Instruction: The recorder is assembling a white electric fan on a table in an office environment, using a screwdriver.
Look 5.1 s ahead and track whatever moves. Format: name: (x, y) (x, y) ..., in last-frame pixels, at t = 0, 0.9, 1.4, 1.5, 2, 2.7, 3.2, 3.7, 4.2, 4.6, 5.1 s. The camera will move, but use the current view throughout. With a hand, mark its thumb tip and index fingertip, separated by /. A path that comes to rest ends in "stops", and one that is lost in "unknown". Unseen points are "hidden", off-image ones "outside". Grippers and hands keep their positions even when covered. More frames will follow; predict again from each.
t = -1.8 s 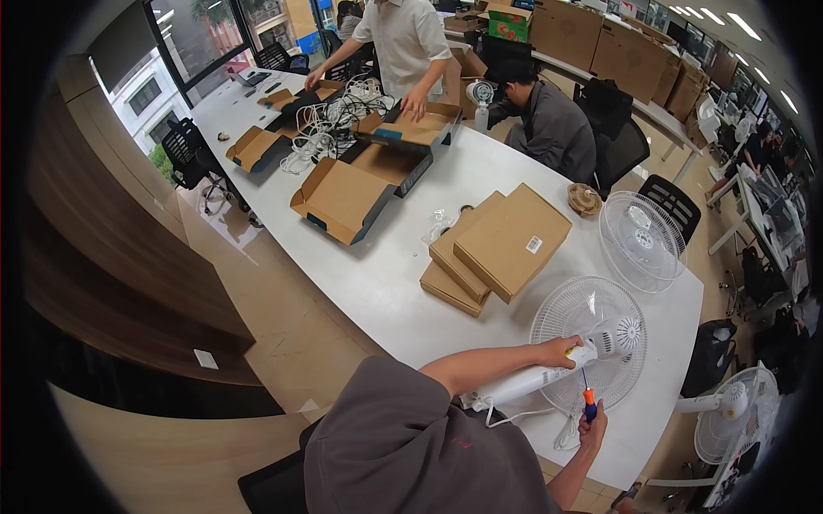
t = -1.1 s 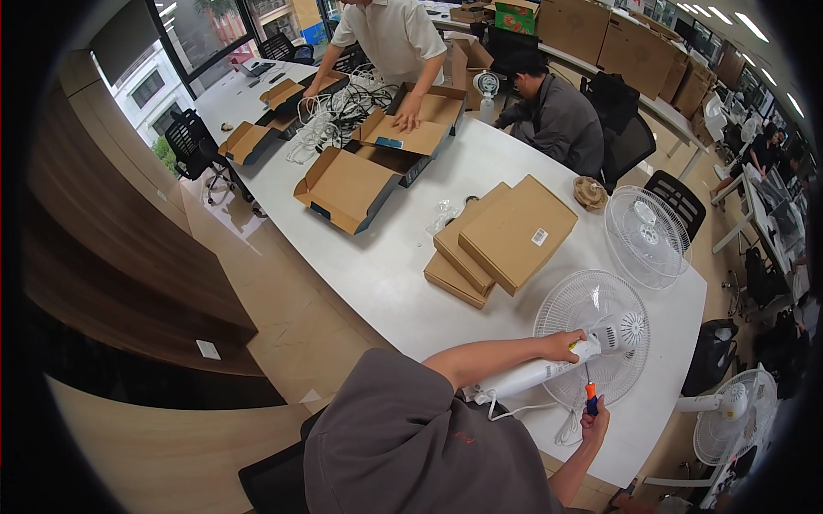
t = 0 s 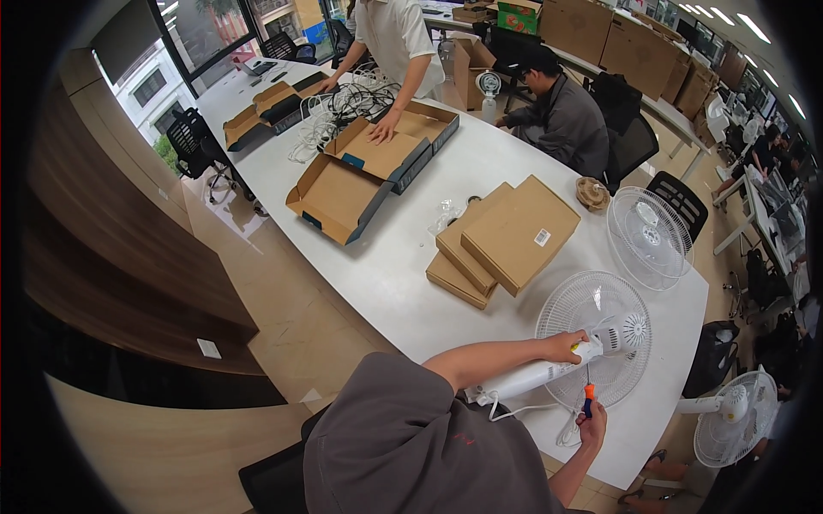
orange and blue screwdriver: (589, 392) (589, 392) (591, 390) (590, 391) (591, 392) (588, 391) (614, 418) (598, 440) (601, 437) stops
left hand: (576, 363)/(587, 341) (576, 362)/(586, 340) (576, 362)/(587, 340) (576, 362)/(587, 340) (575, 362)/(586, 340) (576, 362)/(585, 342) (574, 355)/(581, 333) (452, 341)/(451, 343) (373, 398)/(372, 394) (392, 413)/(395, 405) (388, 429)/(385, 419)
right hand: (598, 398)/(591, 404) (594, 399)/(591, 404) (603, 396)/(591, 403) (602, 394)/(587, 404) (591, 403)/(596, 404) (598, 395)/(583, 406) (621, 429)/(606, 436) (595, 446)/(581, 449) (576, 442)/(583, 450) (506, 469)/(509, 467) (505, 478)/(510, 456)

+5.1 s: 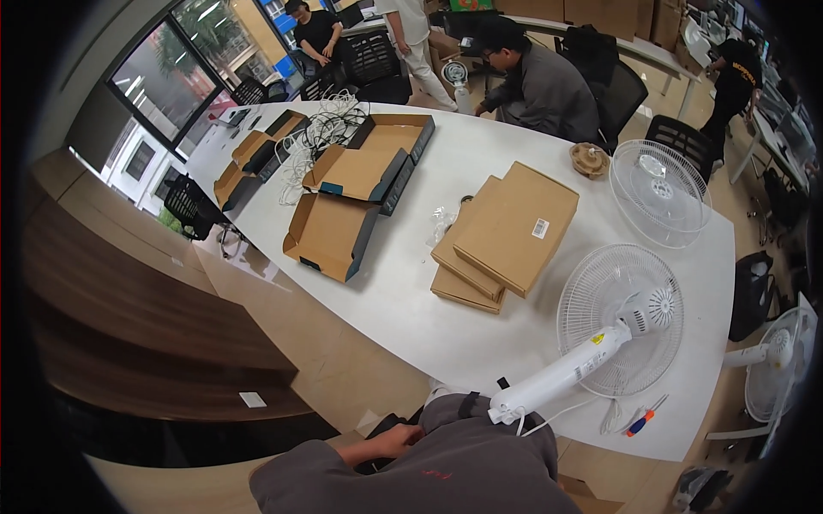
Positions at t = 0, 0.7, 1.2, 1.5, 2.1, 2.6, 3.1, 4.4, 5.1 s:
left hand: (426, 448)/(423, 438) (423, 426)/(416, 434) (433, 409)/(429, 414) (420, 429)/(421, 441) (415, 420)/(419, 425) (408, 429)/(419, 437) (406, 427)/(417, 436) (408, 420)/(418, 428) (415, 401)/(428, 412)
right hand: (550, 476)/(554, 452) (565, 471)/(564, 449) (567, 476)/(562, 458) (566, 478)/(560, 458) (553, 478)/(550, 471) (548, 481)/(546, 475) (547, 482)/(544, 477) (553, 471)/(549, 468) unknown

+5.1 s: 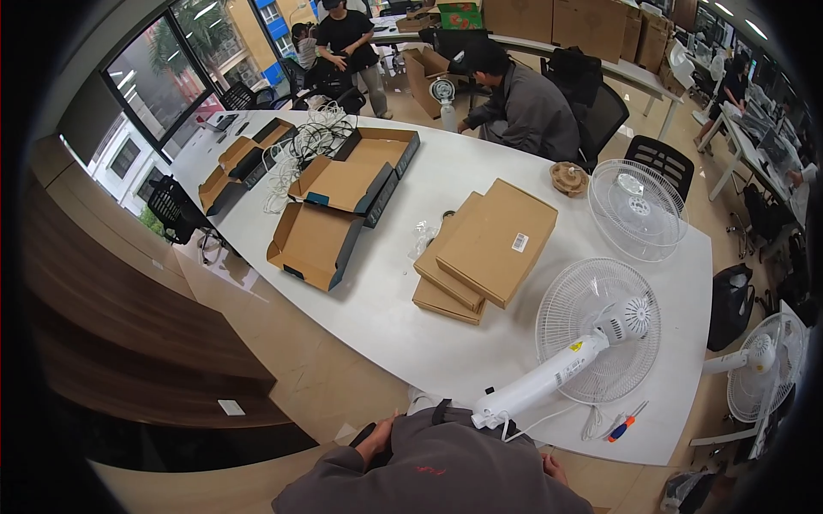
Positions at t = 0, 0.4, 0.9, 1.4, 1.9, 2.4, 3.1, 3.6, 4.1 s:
left hand: (395, 412)/(408, 423) (423, 405)/(415, 412) (421, 395)/(413, 402) (384, 433)/(383, 435) (383, 430)/(380, 433) (406, 412)/(396, 418) (428, 425)/(431, 413) (436, 423)/(439, 416) (419, 381)/(413, 380)

